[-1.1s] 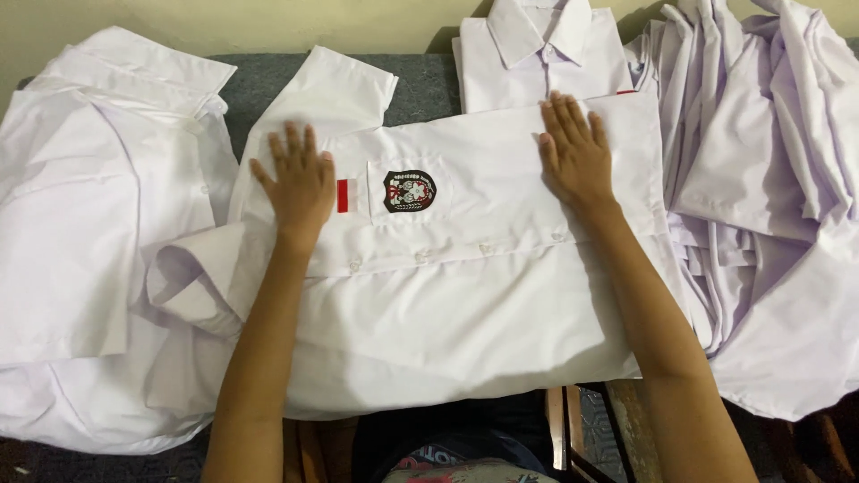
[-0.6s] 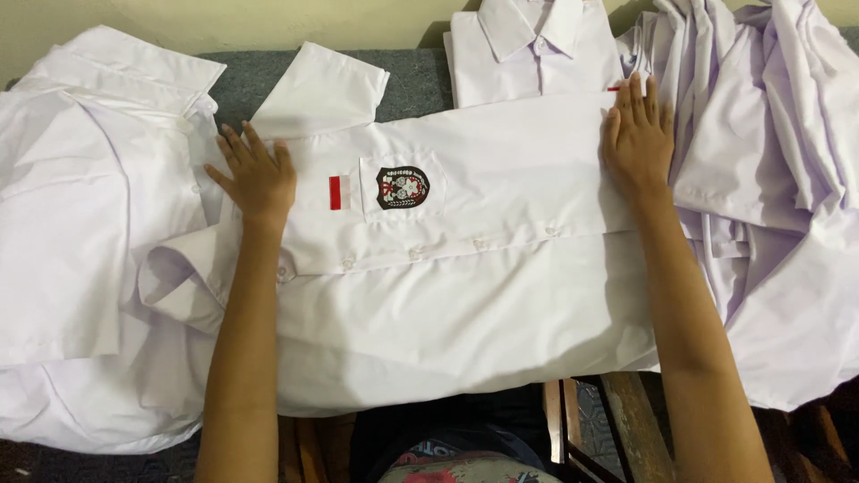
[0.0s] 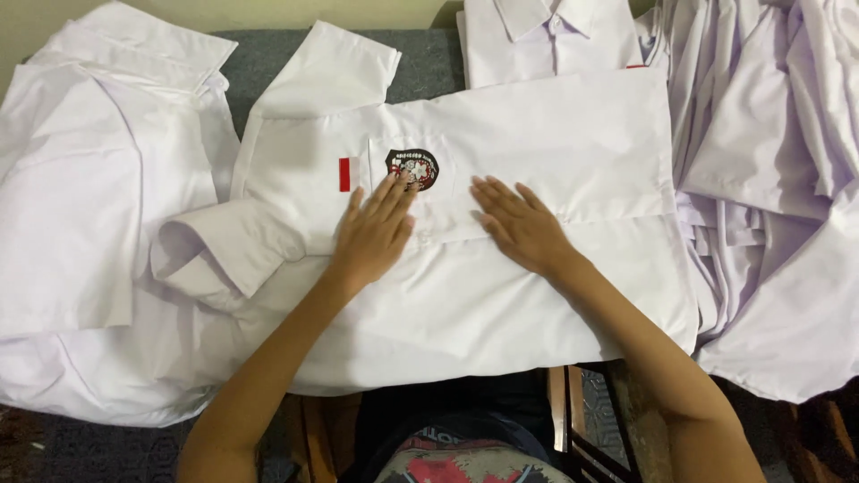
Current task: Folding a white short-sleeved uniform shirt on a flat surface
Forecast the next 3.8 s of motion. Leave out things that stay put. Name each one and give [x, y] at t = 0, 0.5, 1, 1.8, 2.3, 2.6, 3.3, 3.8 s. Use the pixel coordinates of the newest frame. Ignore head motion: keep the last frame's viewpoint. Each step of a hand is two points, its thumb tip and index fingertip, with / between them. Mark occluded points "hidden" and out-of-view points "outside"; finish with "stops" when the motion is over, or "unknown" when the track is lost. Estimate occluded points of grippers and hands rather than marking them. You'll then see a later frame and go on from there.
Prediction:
left hand: [415, 218]/[418, 186] [367, 268]/[374, 229] [426, 311]/[436, 270] [293, 328]/[293, 287] [266, 347]/[266, 313] [240, 372]/[229, 349] [264, 373]/[259, 371] [182, 311]/[180, 314]
right hand: [482, 221]/[469, 190] [574, 240]/[571, 204] [476, 304]/[460, 268] [630, 264]/[633, 226] [642, 260]/[643, 228] [586, 188]/[576, 170] [421, 131]/[458, 110] [451, 121]/[465, 120]

